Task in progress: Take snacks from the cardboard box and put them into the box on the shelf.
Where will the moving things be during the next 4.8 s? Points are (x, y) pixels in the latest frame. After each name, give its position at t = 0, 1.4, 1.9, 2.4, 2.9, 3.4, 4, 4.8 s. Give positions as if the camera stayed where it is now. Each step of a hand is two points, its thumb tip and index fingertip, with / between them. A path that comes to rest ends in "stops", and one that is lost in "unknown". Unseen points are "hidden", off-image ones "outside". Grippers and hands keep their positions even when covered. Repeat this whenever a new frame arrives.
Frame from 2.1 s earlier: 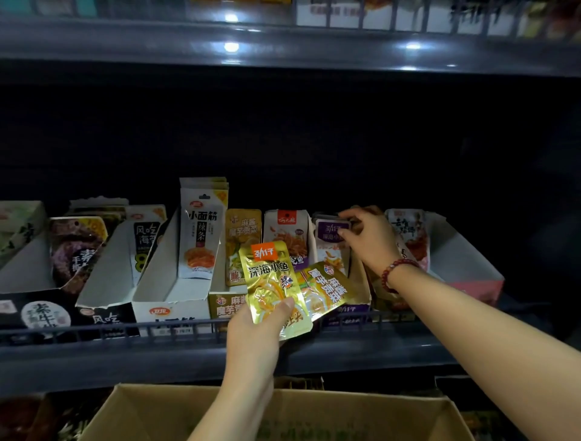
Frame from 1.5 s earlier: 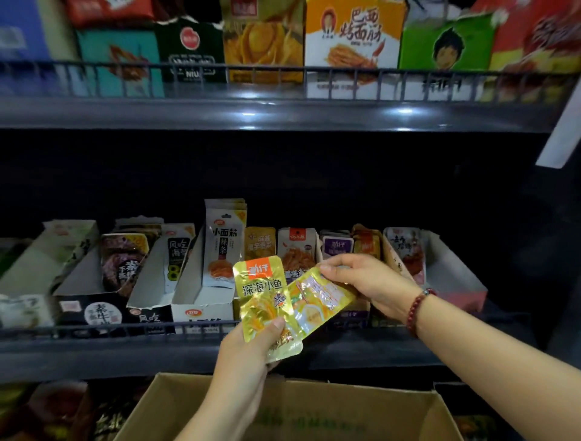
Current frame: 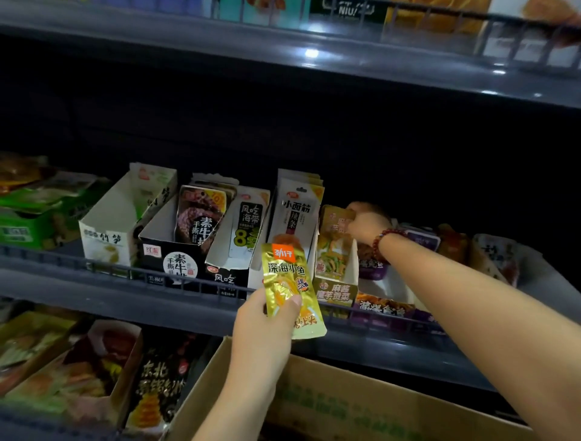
gold fish snack packet: (292, 291) (368, 327) (460, 296) (465, 265) (452, 272) (453, 294) (475, 295) (475, 295)
left hand: (296, 289)/(300, 288) (360, 313)/(358, 309) (453, 259)/(445, 260) (470, 229)/(463, 227) (453, 248)/(448, 242) (454, 258)/(448, 238) (493, 376)/(507, 366) outside
right hand: (339, 221)/(342, 213) (392, 277)/(388, 301) (537, 317)/(517, 300) (510, 348)/(489, 318) (508, 351)/(489, 325) (515, 351)/(491, 321) (542, 422)/(512, 378) outside

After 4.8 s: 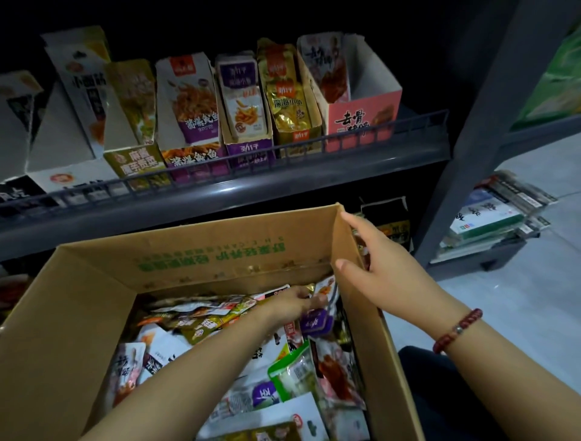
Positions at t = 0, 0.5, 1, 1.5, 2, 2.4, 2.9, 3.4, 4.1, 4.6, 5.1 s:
bunch of white and purple fish snack packets: (320, 307) (329, 309) (330, 317) (330, 318) (306, 300) (313, 331) (255, 299) (149, 288) (109, 273) (173, 269) (132, 237)
pink and white meat snack packet: (337, 371) (337, 371) (337, 371) (337, 371) (337, 371) (333, 382) (306, 335) (239, 273) (234, 236) (285, 206) (297, 198)
green bamboo shoot snack packet: (304, 382) (304, 382) (304, 382) (304, 382) (304, 382) (288, 382) (296, 373) (266, 325) (242, 300) (285, 299) (233, 266)
left hand: (338, 294)/(313, 299) (344, 303)/(318, 291) (347, 318)/(327, 308) (340, 318)/(323, 301) (317, 299)/(309, 301) (324, 347)/(311, 330) (275, 319)/(262, 297) (203, 286)/(198, 265) (173, 267)/(174, 249) (230, 263)/(227, 233) (216, 228)/(189, 210)
right hand: (334, 258)/(342, 204) (337, 255)/(342, 203) (335, 255)/(341, 202) (333, 255)/(341, 203) (333, 258)/(340, 204) (331, 259)/(338, 206) (323, 264)/(329, 211) (282, 245)/(297, 240) (290, 209)/(294, 211) (322, 167)/(327, 168) (337, 150)/(337, 150)

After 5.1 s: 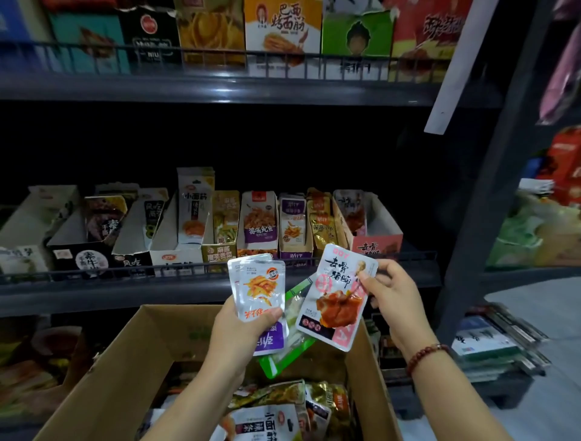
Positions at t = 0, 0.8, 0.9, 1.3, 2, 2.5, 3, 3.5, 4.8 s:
bunch of white and purple fish snack packets: (260, 303) (290, 236) (288, 235) (283, 238) (287, 245) (265, 255) (166, 262) (149, 263) (13, 273)
pink and white meat snack packet: (337, 296) (380, 198) (377, 198) (354, 214) (351, 212) stops
green bamboo shoot snack packet: (292, 335) (327, 241) (326, 237) (316, 238) (318, 242) (307, 250) (238, 257) (184, 275) (85, 202)
left hand: (281, 308)/(265, 293) (303, 231)/(293, 228) (300, 229)/(291, 227) (293, 232)/(283, 230) (295, 241)/(288, 238) (274, 250)/(268, 245) (178, 267)/(170, 262) (173, 262)/(165, 249) (23, 269)/(18, 260)
right hand: (361, 271)/(361, 270) (396, 179)/(396, 177) (389, 178)/(390, 175) (363, 199)/(367, 198) (356, 205)/(364, 195) (329, 215)/(326, 215) (247, 230)/(244, 243) (169, 230)/(162, 245) (94, 186)/(100, 188)

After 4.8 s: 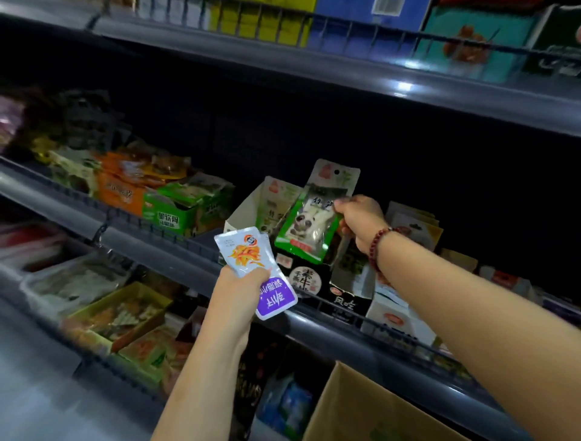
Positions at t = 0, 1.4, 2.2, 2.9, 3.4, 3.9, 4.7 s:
bunch of white and purple fish snack packets: (256, 271) (251, 269) (346, 287) (574, 427) (576, 341) outside (548, 343)
green bamboo shoot snack packet: (316, 212) (276, 205) stops
left hand: (265, 270)/(264, 259) (260, 266)/(257, 253) (369, 311)/(345, 273) outside (559, 346)/(561, 340) outside (580, 328)/outside
right hand: (335, 199)/(336, 203) (298, 191)/(303, 199) (395, 240)/(360, 262) outside outside outside outside

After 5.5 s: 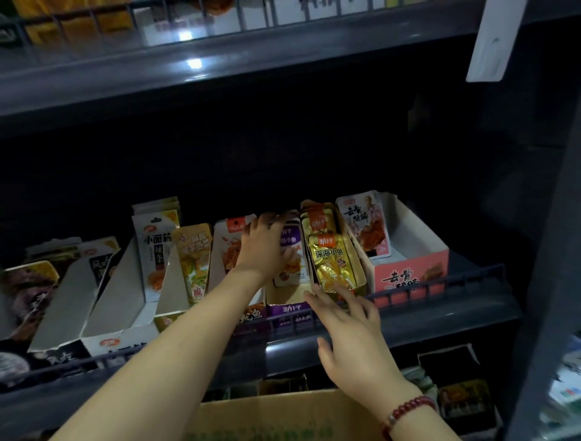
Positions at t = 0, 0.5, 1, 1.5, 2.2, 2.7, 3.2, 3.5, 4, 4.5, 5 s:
left hand: (293, 242)/(286, 207) (282, 334)/(291, 311) outside outside outside outside outside outside outside outside outside
right hand: (316, 326)/(303, 278) (327, 369)/(311, 318) outside/(398, 411) outside/(398, 406) outside/(399, 404) outside/(399, 404) outside/(399, 404) outside/(400, 404) outside/(398, 404) outside/(396, 405) outside/(392, 407)

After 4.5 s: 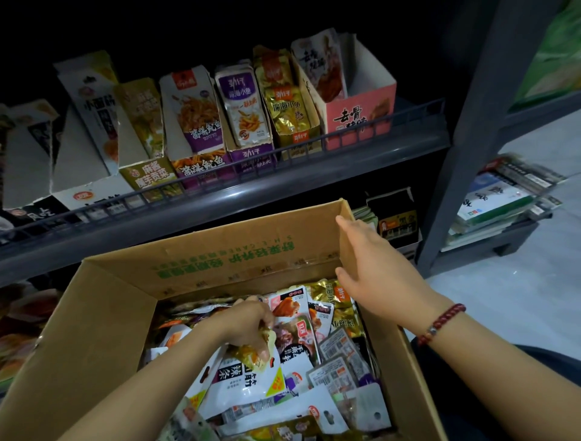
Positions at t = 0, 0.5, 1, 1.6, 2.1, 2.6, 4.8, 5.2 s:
gold fish snack packet: (255, 350) (261, 317) (236, 289) (191, 286) (185, 284) (178, 263) hidden (2, 248)
long white spicy gluten strip packet: (243, 379) (260, 367) (247, 292) (178, 273) (191, 253) (101, 310) (66, 126) (69, 121)
purple and white squid snack packet: hidden hidden hidden (240, 256) (252, 230) (222, 262) hidden (66, 214)
green-edged clear snack packet: hidden hidden hidden hidden (275, 299) (240, 336) hidden (117, 252)
left hand: (270, 359)/(272, 335) (283, 305)/(266, 297) (234, 244)/(234, 244) (172, 241)/(182, 238) (148, 238)/(171, 227) (236, 261)/(253, 248) unknown
right hand: (333, 263)/(336, 206) (331, 264)/(333, 208) (306, 242)/(301, 211) (289, 238)/(282, 232) (296, 226)/(284, 223) (278, 255)/(269, 248) (106, 118)/(129, 103) (118, 96)/(116, 94)

